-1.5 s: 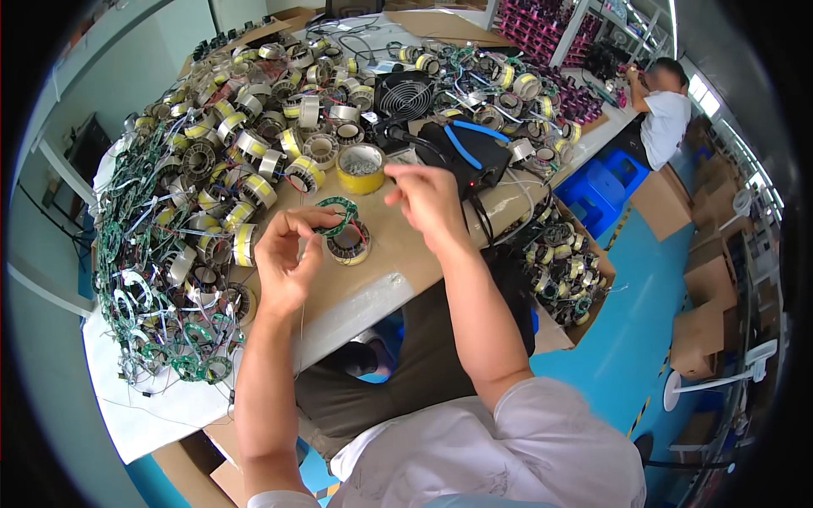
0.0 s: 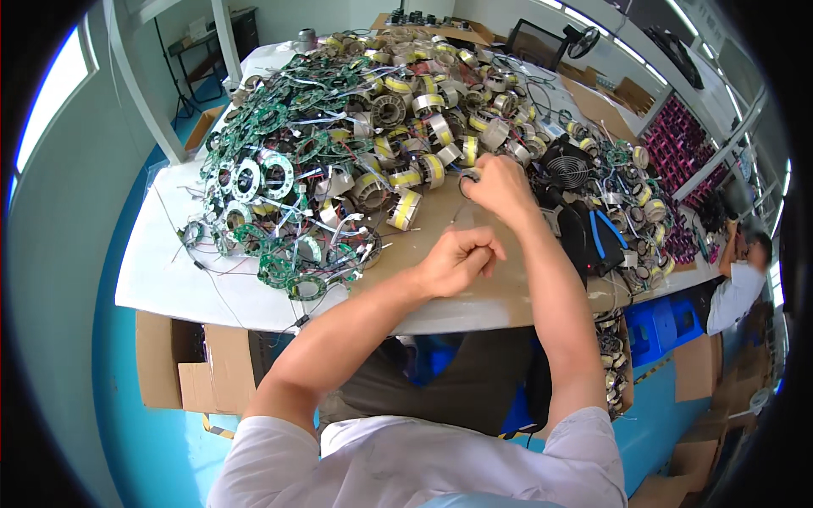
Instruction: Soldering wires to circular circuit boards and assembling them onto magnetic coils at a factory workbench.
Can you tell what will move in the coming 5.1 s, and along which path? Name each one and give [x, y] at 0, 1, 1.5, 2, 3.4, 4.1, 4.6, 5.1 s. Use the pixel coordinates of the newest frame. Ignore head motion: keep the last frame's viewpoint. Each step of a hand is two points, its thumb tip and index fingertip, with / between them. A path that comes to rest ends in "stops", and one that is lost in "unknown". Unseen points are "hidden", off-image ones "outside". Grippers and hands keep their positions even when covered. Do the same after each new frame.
green ring circuit board with wires: hidden hidden hidden [195, 77] [496, 245] [483, 281] [465, 232] [442, 205]
yellow-taped magnetic coil: [473, 185] [457, 235] [452, 239] [471, 249] [494, 249] stops
left hand: [487, 247]/[502, 258] [233, 162]/[221, 160] [233, 166]/[219, 160] [201, 92]/[199, 92] [483, 244]/[499, 241] [466, 292]/[487, 276] [454, 233]/[453, 227] [435, 212]/[431, 207]
right hand: [471, 176]/[487, 168] [476, 239]/[481, 232] [468, 251]/[474, 237] [493, 257]/[494, 237] [511, 260]/[513, 241] [491, 292]/[490, 279] [475, 268]/[527, 223] [502, 293]/[505, 244]

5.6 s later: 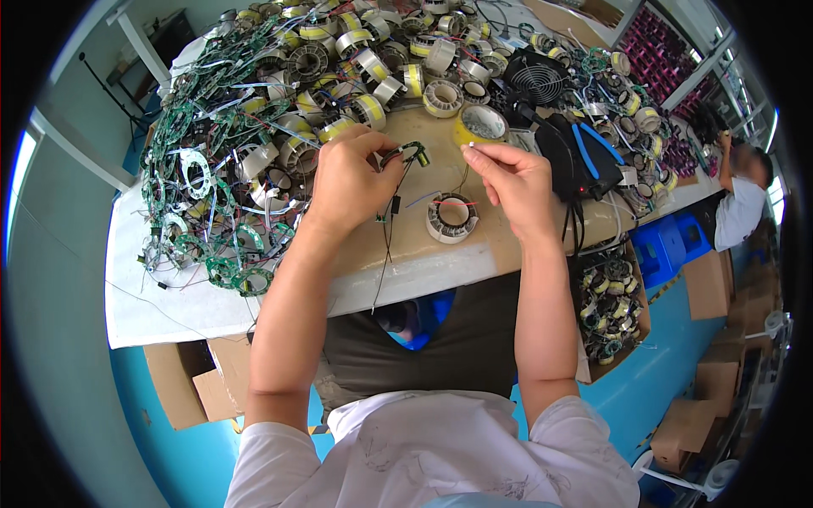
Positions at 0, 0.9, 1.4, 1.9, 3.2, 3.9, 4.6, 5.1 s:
green ring circuit board with wires: [406, 154] [417, 146] [412, 149] [413, 152] [421, 156] [417, 154] [400, 145] [421, 166]
yellow-taped magnetic coil: [451, 217] [451, 217] [451, 217] [451, 217] [451, 217] [452, 208] [444, 212] [428, 214]
left hand: [395, 159]/[392, 145] [399, 159]/[407, 136] [399, 162]/[405, 140] [406, 165]/[411, 144] [408, 167]/[418, 149] [404, 163]/[404, 143] [392, 149]/[396, 135] [416, 169]/[422, 157]
right hand: [468, 154]/[467, 149] [420, 159]/[421, 150] [419, 165]/[421, 152] [421, 167]/[424, 155] [423, 169]/[429, 162] [440, 226]/[461, 195] [442, 218]/[444, 196] [437, 233]/[439, 229]

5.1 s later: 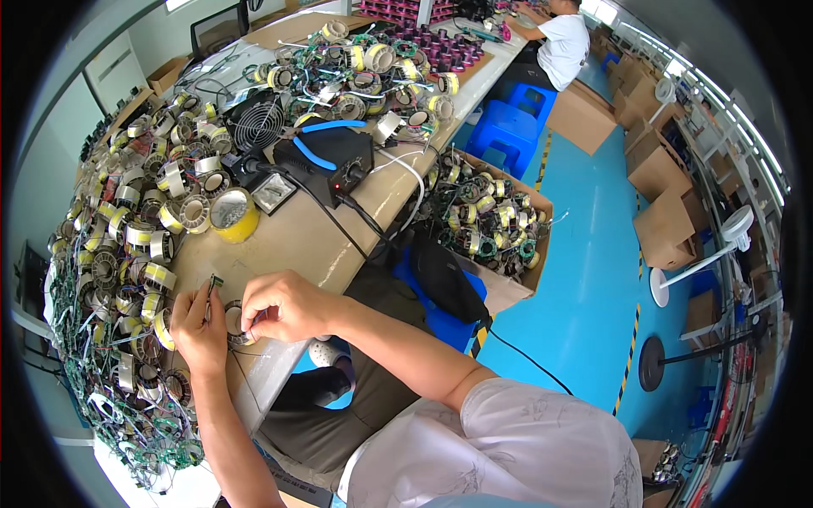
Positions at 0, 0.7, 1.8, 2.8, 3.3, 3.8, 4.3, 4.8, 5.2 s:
right hand: [256, 329]/[252, 326] [224, 386]/[220, 376] [230, 328]/[229, 321] [223, 291]/[220, 282] [222, 291]/[222, 282] [220, 307]/[220, 299] [218, 297]/[219, 291] [218, 300]/[232, 304] [216, 300]/[228, 305]

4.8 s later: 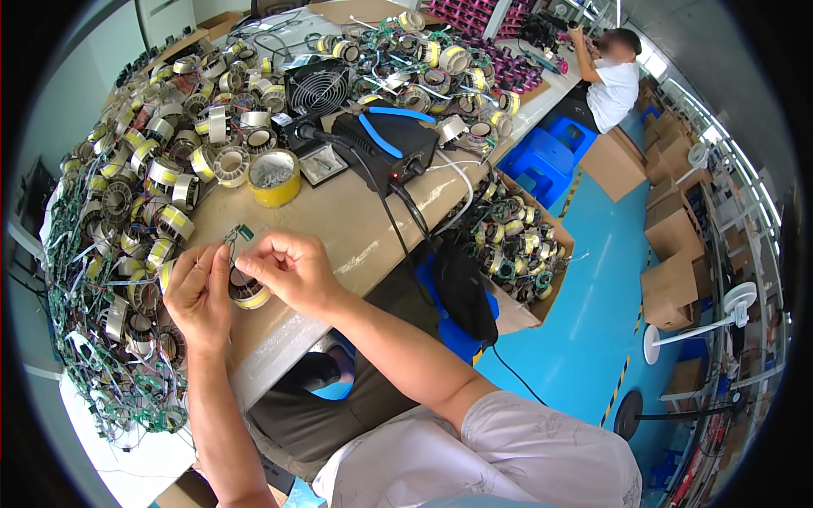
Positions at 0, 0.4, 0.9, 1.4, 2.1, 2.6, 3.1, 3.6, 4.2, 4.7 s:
right hand: [241, 263]/[254, 270] [239, 262]/[249, 270] [237, 261]/[241, 260] [236, 261]/[242, 260] stops

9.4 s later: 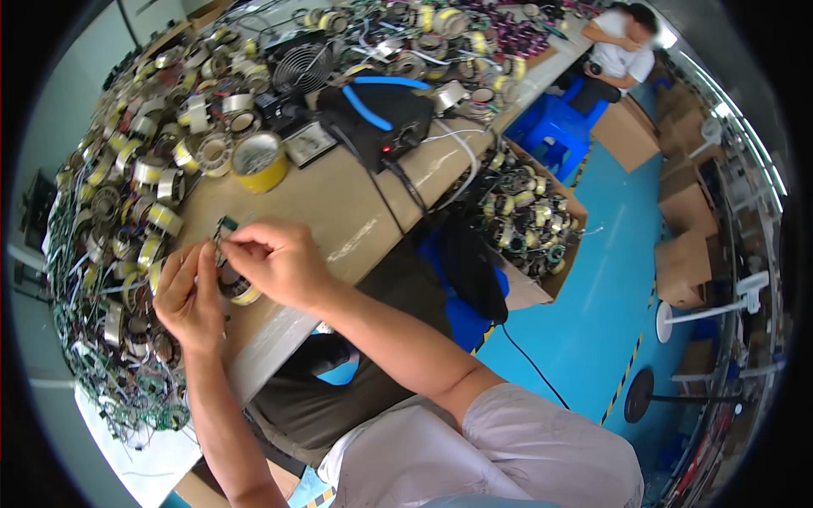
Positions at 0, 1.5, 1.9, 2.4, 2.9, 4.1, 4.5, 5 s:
green ring circuit board with wires: [222, 229] hidden [212, 259] [225, 248] [224, 248] [219, 233] stops
yellow-taped magnetic coil: [238, 283] [238, 283] [238, 283] [238, 283] [240, 285] [243, 263] stops
left hand: [207, 251]/[206, 242] [166, 312]/[174, 299] [197, 280]/[197, 270] [229, 260]/[224, 249] [229, 262]/[224, 251] [212, 253]/[211, 243] stops
right hand: [228, 249]/[233, 245] [692, 406]/[697, 417] [654, 322]/[655, 320] [284, 251]/[288, 244] [256, 310]/[259, 266] [254, 285]/[256, 245] [232, 205]/[238, 188] [228, 223]/[221, 213]

